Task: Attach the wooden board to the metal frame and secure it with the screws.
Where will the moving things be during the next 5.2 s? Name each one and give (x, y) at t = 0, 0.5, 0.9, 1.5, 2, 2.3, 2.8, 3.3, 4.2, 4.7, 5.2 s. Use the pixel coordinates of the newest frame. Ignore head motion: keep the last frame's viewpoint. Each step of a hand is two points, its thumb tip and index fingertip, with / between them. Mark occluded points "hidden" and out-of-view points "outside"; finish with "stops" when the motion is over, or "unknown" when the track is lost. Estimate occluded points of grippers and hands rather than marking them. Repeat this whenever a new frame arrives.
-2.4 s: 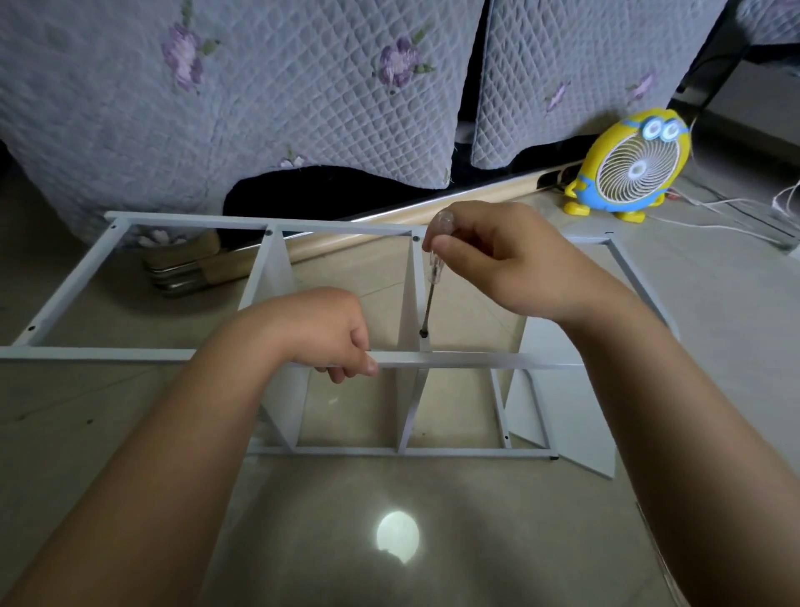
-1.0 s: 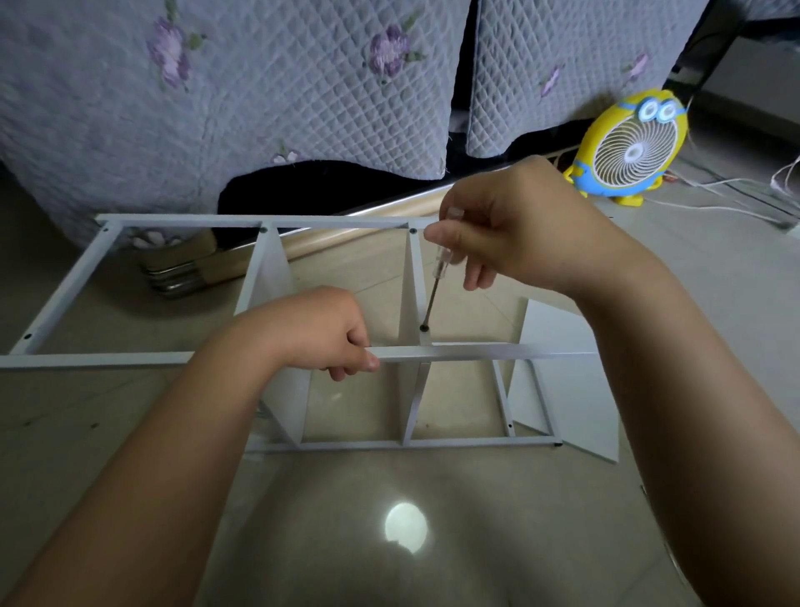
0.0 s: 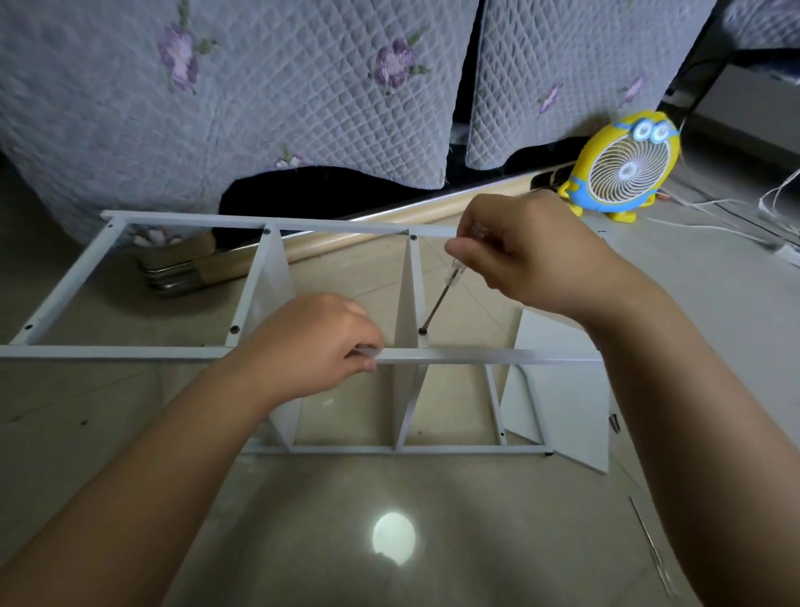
clear-handled screwdriver: (454, 278) (457, 269) (450, 275) (601, 232) (736, 361) (695, 510) (717, 525) stops
white metal shelf frame: (360, 338) (360, 337) (358, 337) (362, 325) (403, 326) (449, 317) (411, 312) (389, 308) (255, 288) (249, 303) (249, 303)
black screw: (422, 330) (422, 330) (421, 330) (360, 321) (307, 313) stops
left hand: (378, 357)/(370, 355) (379, 363)/(364, 371) (373, 372)/(364, 372) (437, 360)/(424, 341) (547, 394)/(565, 345) (659, 354)/(671, 305) (643, 341)/(648, 302) (674, 350)/(654, 299) (542, 335)/(545, 293) (510, 433)/(493, 417) (513, 422)/(492, 426)
right hand: (445, 239)/(460, 253) (446, 207)/(471, 236) (443, 244)/(457, 258) (623, 213)/(639, 220) (757, 384)/(769, 390) (706, 524)/(715, 529) (666, 489)/(674, 496) (580, 419)/(613, 429) (580, 443)/(584, 427) (602, 459)/(598, 440) (600, 421)/(593, 435)

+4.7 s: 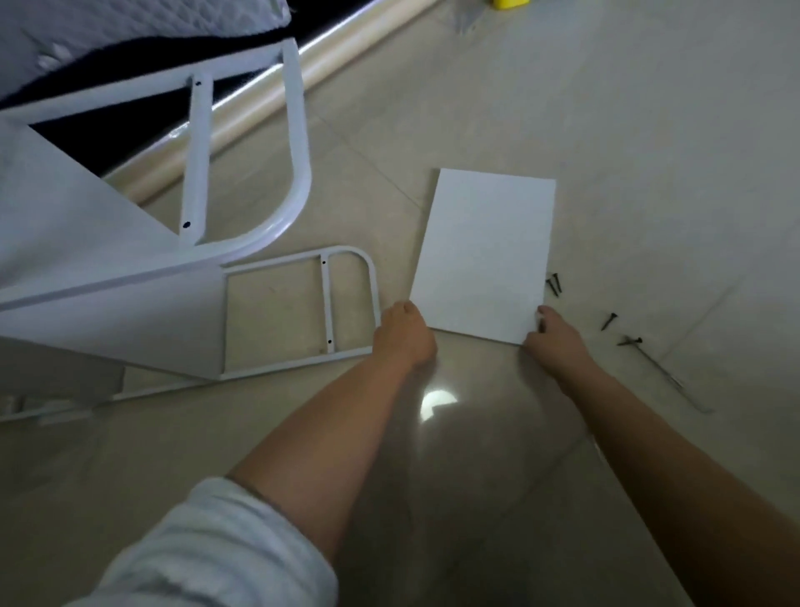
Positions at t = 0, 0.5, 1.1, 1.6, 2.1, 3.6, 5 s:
white wooden board: (484, 254) (484, 258) (380, 344) (278, 360) (246, 347) (222, 247) (243, 279)
white metal shelf frame: (81, 257) (81, 257) (81, 257) (81, 257) (89, 270) (95, 280) (88, 276)
left hand: (419, 330)/(406, 314) (420, 317)/(405, 325) (299, 339)/(317, 351) (234, 360)/(239, 344) (228, 390)/(199, 380) (237, 302)/(212, 297) (272, 293)/(249, 288)
right hand: (532, 333)/(534, 310) (520, 292)/(521, 308) (462, 365)/(455, 393) (393, 299)/(404, 249) (261, 198)/(312, 186) (312, 248)/(318, 218) (338, 240)/(309, 220)

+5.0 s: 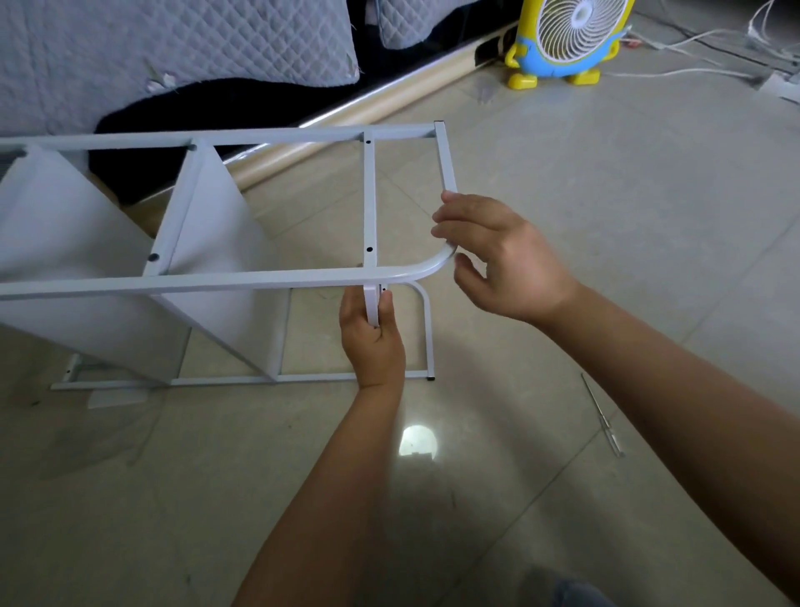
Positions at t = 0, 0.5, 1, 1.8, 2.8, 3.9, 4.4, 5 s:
white wooden board: (372, 269) (363, 258) (365, 257) (388, 248) (378, 267) (380, 277) (381, 280) (386, 283)
white metal shelf frame: (169, 269) (172, 274) (177, 275) (172, 277) (154, 273) (158, 269) (145, 273) (133, 283)
left hand: (382, 285)/(375, 276) (392, 309)/(366, 296) (387, 308)/(368, 287) (395, 224)/(360, 196) (371, 186)/(368, 198) (362, 172)/(341, 157) (360, 174)/(341, 149) (377, 168)/(360, 175)
right hand: (463, 242)/(436, 228) (419, 221)/(347, 200) (413, 220)/(361, 208) (436, 208)/(399, 168) (448, 202)/(445, 165) (577, 381)/(575, 372) (561, 314)/(561, 303) (558, 311)/(555, 310)

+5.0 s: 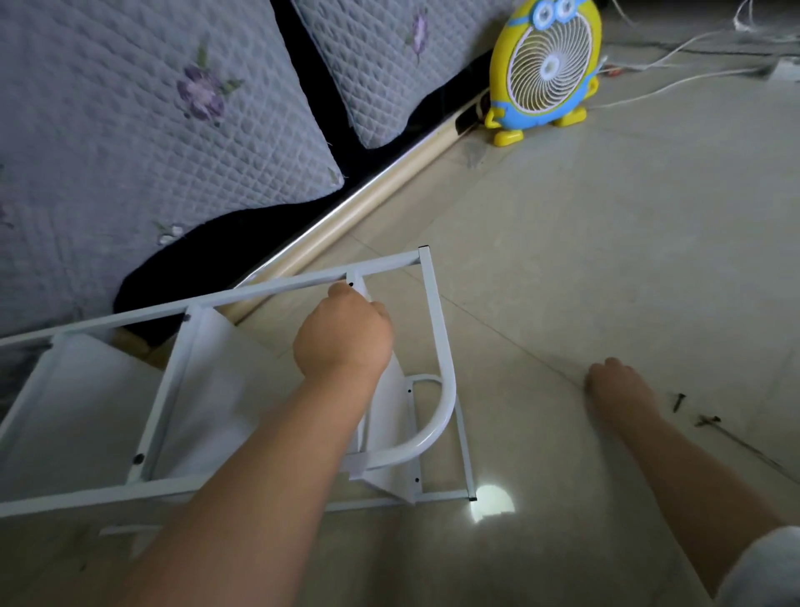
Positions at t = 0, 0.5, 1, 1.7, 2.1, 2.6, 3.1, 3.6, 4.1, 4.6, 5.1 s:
white wooden board: (388, 413) (379, 406) (392, 426) (363, 428) (382, 438) (352, 392) (352, 389) (352, 385) (358, 431) (352, 438) (349, 439)
white metal shelf frame: (156, 432) (155, 434) (166, 438) (153, 442) (141, 447) (140, 452) (139, 454) (136, 452) (147, 448) (144, 448) (131, 452)
left hand: (355, 296)/(342, 301) (356, 302)/(350, 306) (365, 314)/(359, 312) (358, 319)/(336, 337) (367, 390)/(384, 365) (361, 481)/(389, 423) (368, 480)/(378, 455) (366, 475)/(373, 451) (372, 349)/(357, 326) (356, 331)/(325, 358) (361, 330)/(326, 359)
right hand: (601, 377)/(598, 374) (596, 347)/(589, 343) (444, 230)/(410, 222) (362, 247)/(349, 252) (362, 254)/(353, 253) (365, 254)/(355, 258) (365, 251)/(351, 255) (364, 251)/(349, 257) (367, 251)/(351, 259) (367, 253)/(352, 261) (358, 248)/(335, 246)

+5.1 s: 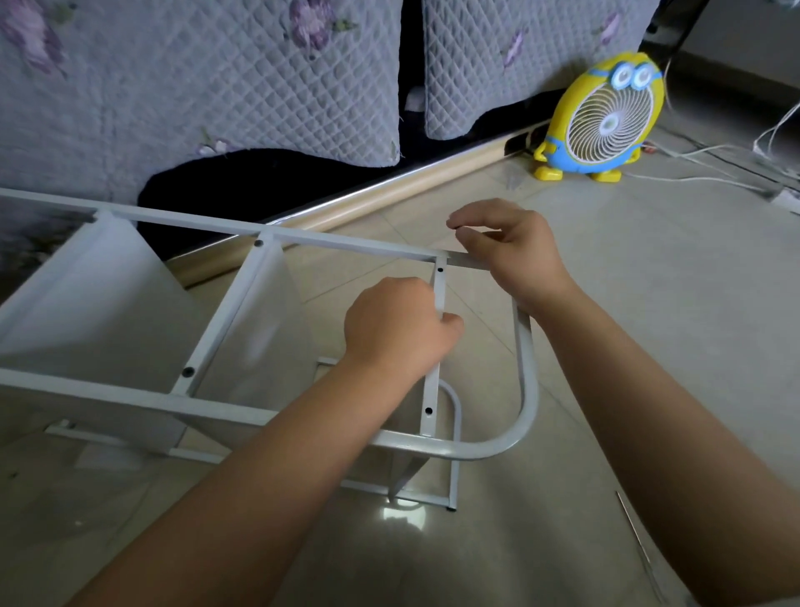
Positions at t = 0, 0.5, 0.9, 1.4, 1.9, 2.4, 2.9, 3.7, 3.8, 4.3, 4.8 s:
black screw: (455, 229) (440, 248) (441, 262) (441, 263) stops
right hand: (460, 227)/(445, 218) (442, 246)/(437, 211) (448, 248)/(430, 242) (450, 251)/(434, 244) (448, 251)/(435, 253) (453, 252)/(436, 248) (446, 264)/(430, 261) (438, 255)/(429, 253) (437, 249)/(428, 249) (438, 254)/(437, 258) (414, 253)/(459, 270)

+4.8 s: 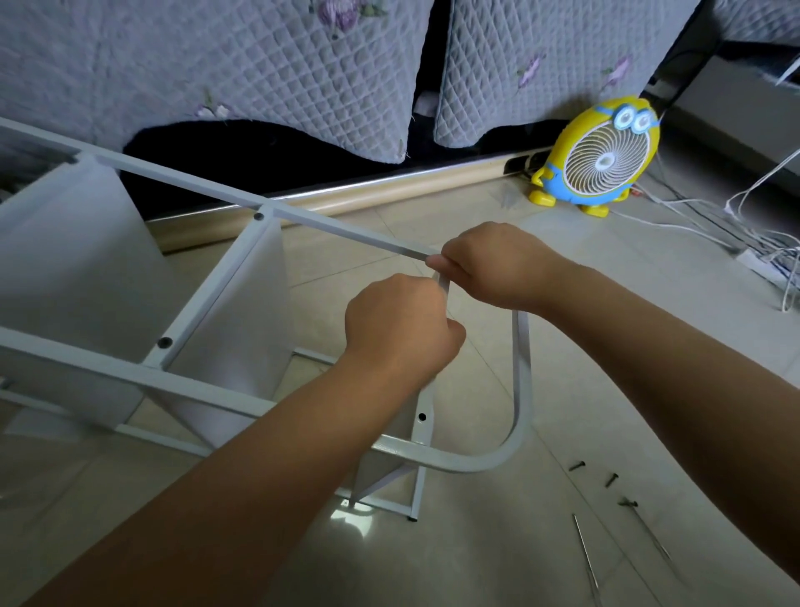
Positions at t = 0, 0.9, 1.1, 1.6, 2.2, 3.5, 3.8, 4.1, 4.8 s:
white metal shelf frame: (171, 334) (171, 336) (171, 337) (173, 337) (173, 337) (172, 334) (179, 327) (188, 326) (189, 327)
left hand: (440, 305)/(424, 324) (440, 306)/(423, 324) (444, 304)/(427, 319) (441, 307)/(426, 328) (438, 335)/(415, 361) (440, 336)/(415, 355) (434, 352)/(413, 367) (430, 344)/(412, 364) (425, 338)/(410, 362)
right hand: (418, 252)/(462, 276) (435, 256)/(430, 254) (426, 262)/(433, 259) (451, 276)/(439, 264) (433, 267)/(429, 256) (444, 276)/(422, 266) (443, 271)/(427, 266) (447, 281)/(432, 273) (447, 270)/(420, 259)

